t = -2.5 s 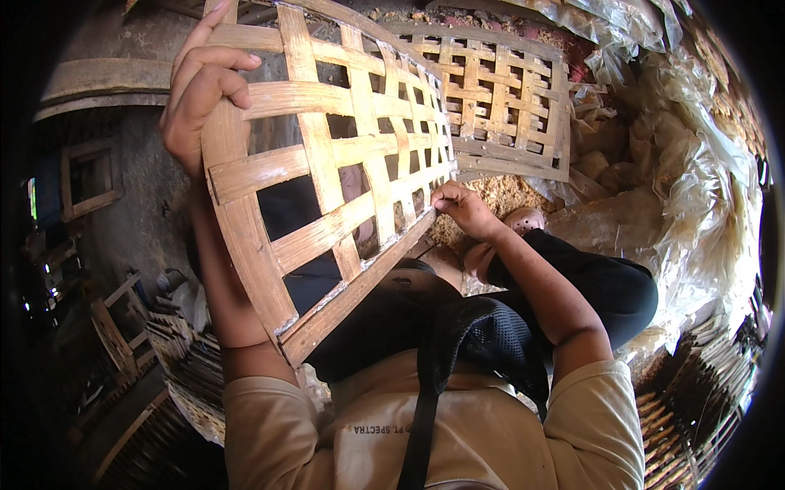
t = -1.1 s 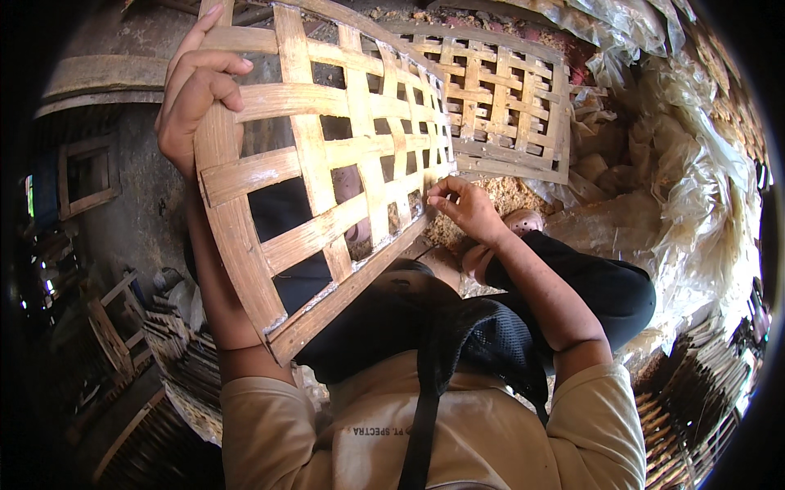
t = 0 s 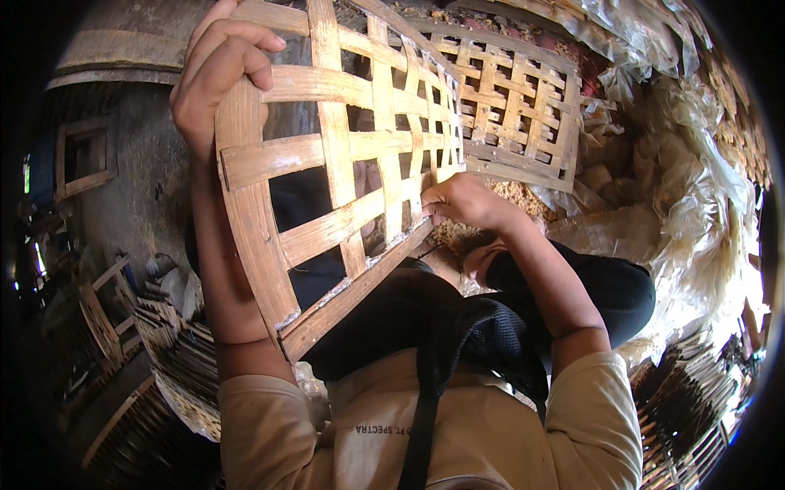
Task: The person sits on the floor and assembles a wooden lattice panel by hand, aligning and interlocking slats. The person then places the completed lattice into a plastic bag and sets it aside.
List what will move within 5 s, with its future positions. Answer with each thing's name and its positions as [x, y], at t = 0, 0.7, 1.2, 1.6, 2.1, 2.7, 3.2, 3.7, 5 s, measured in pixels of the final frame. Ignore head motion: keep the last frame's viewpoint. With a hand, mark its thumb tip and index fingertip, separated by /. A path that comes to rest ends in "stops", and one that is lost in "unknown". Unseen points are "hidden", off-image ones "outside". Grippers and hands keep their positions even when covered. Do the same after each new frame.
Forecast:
left hand: [290, 82]/[257, 78] [291, 83]/[258, 81] [284, 86]/[257, 79] [284, 90]/[257, 83] [286, 77]/[263, 76] [260, 93]/[245, 83] [254, 92]/[241, 88] [263, 87]/[244, 84] [262, 90]/[245, 80]
right hand: [434, 208]/[430, 209] [439, 219]/[432, 208] [442, 217]/[439, 213] [433, 217]/[430, 219] [424, 225]/[426, 227] [430, 193]/[427, 192] [440, 216]/[435, 206] [442, 211]/[431, 205] [422, 224]/[422, 224]

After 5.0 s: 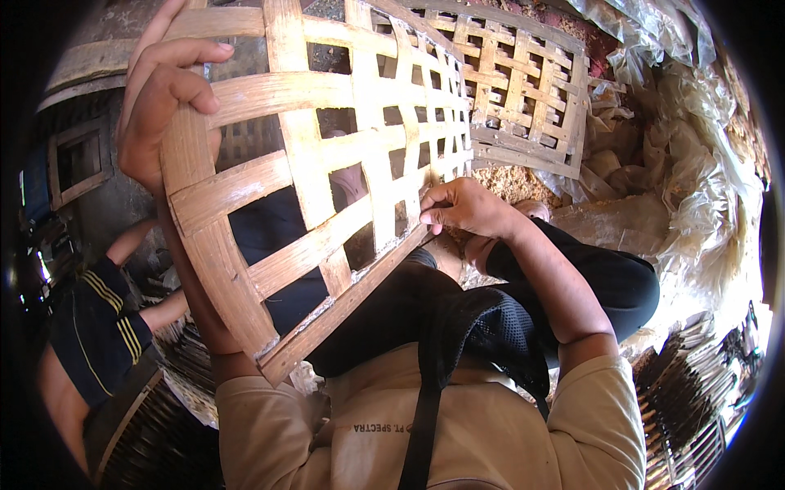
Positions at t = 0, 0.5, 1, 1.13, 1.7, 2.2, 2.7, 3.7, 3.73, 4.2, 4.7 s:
left hand: [226, 100]/[204, 92] [226, 111]/[210, 94] [232, 76]/[211, 98] [232, 69]/[213, 96] [227, 77]/[216, 93] [227, 70]/[221, 96] [228, 55]/[226, 88] [261, 78]/[228, 92] [263, 78]/[229, 91] [229, 64]/[235, 90] [268, 77]/[235, 95]
right hand: [423, 219]/[423, 218] [430, 199]/[434, 199] [429, 219]/[431, 211] [426, 222]/[426, 216] [409, 215]/[403, 220] [407, 241]/[412, 234] [402, 245]/[398, 244] [425, 222]/[431, 210] [423, 229]/[425, 215] [411, 261]/[406, 252] [405, 270]/[400, 265]

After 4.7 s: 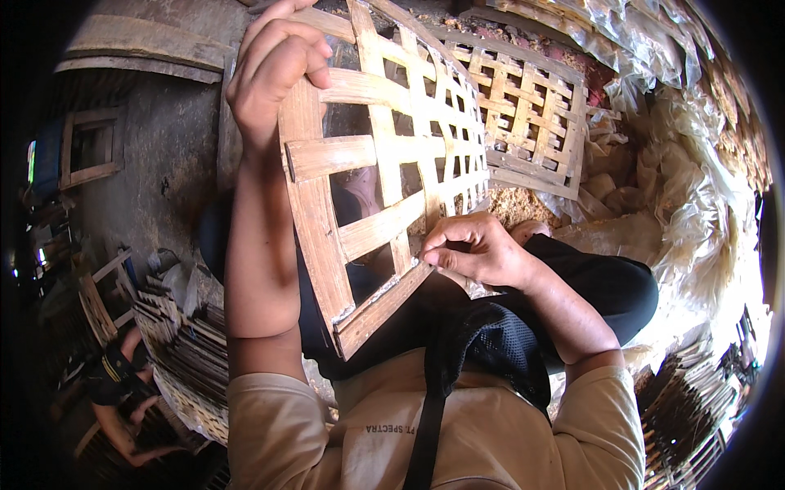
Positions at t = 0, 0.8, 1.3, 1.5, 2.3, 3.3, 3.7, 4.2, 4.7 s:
woven bamboo lattice panel: [395, 152] [393, 154] [398, 153] [396, 154] [399, 154] [391, 159] [408, 162] [419, 162] [405, 151]
left hand: [345, 69]/[316, 76] [347, 72]/[315, 83] [358, 74]/[324, 80] [348, 78]/[319, 83] [355, 73]/[327, 80] [354, 87]/[322, 89] [378, 78]/[343, 80] [381, 75]/[349, 80] [370, 76]/[330, 73]
right hand: [429, 260]/[424, 256] [412, 265]/[414, 260] [419, 245]/[420, 239] [440, 225]/[447, 219] [412, 280]/[407, 275] [386, 296]/[385, 257] [392, 337]/[363, 335] [392, 325]/[379, 328] [399, 287]/[399, 262]

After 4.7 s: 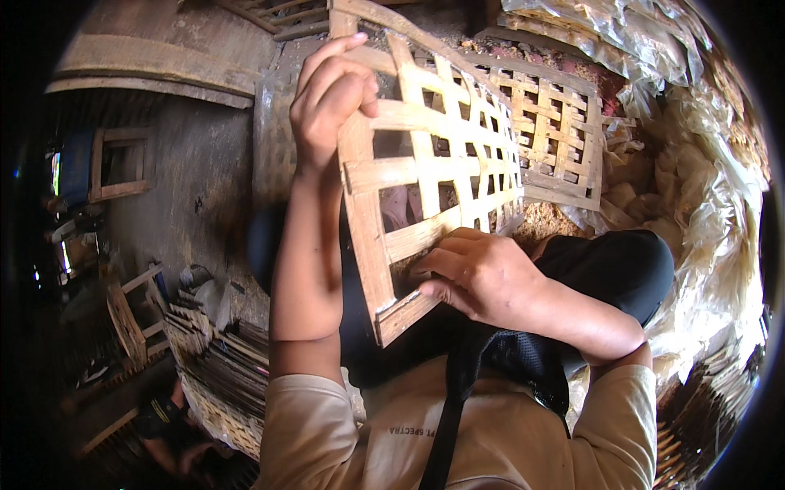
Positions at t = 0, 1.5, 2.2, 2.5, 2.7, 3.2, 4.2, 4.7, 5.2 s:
woven bamboo lattice panel: [432, 168] [404, 162] [405, 157] [405, 162] [403, 159] stops
left hand: [398, 104]/[363, 101] [338, 99]/[323, 98] [366, 105]/[339, 98] [357, 109]/[333, 104] [362, 110]/[335, 107] [358, 108]/[335, 110] [363, 98]/[343, 107] [357, 100]/[339, 109] [350, 100]/[336, 109]
right hand: [429, 291]/[430, 268] [485, 108]/[485, 114] [470, 100]/[470, 107] [469, 101]/[472, 108] [474, 101]/[478, 106] [478, 100]/[478, 108] [479, 102]/[481, 109] [472, 97]/[475, 106] [470, 99]/[476, 105]

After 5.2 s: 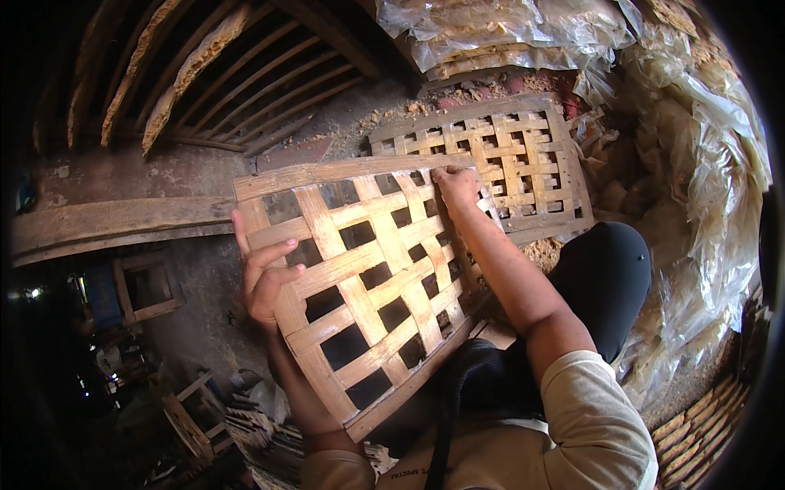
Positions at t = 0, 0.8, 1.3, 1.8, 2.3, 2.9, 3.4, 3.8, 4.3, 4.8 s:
left hand: [299, 264]/[294, 270] [305, 262]/[293, 266] [307, 258]/[296, 267] [302, 259]/[292, 268] [307, 260]/[295, 266] [309, 261]/[297, 263] [316, 253]/[301, 263] [319, 249]/[308, 264] [323, 245]/[314, 261] [323, 249]/[316, 264]
right hand: [430, 172]/[440, 172] [418, 171]/[436, 169] [405, 164]/[414, 155] [425, 167]/[430, 157] [429, 171]/[422, 165] [411, 166]/[411, 165] [395, 170]/[396, 168] [391, 167]/[392, 163] [382, 170]/[378, 163] [383, 171]/[377, 151]

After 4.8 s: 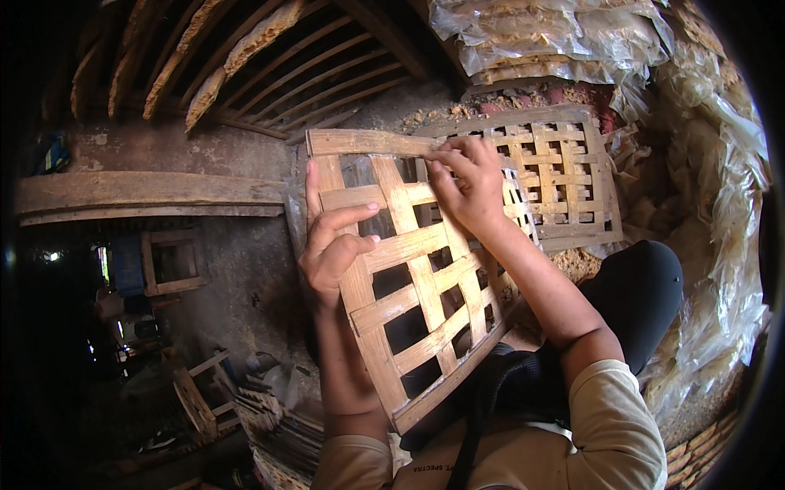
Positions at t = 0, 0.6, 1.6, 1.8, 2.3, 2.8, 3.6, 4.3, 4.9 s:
woven bamboo lattice panel: [417, 252] [419, 257] [418, 251] [419, 249] [421, 248] [423, 247] [421, 247] [447, 222] [442, 221]
left hand: [380, 232]/[372, 246] [366, 247]/[350, 243] [366, 247]/[346, 242] [378, 259]/[351, 241] [378, 246]/[352, 238] [379, 227]/[361, 235] [363, 227]/[351, 232] [362, 220]/[353, 208] [353, 235]/[346, 205]
right hand: [438, 167]/[434, 148] [496, 179]/[494, 161] [495, 172]/[495, 167] [490, 173]/[487, 170] [500, 174]/[498, 169] [497, 176]/[494, 168] [496, 175]/[494, 168] [487, 169]/[485, 164] [487, 170]/[493, 158]

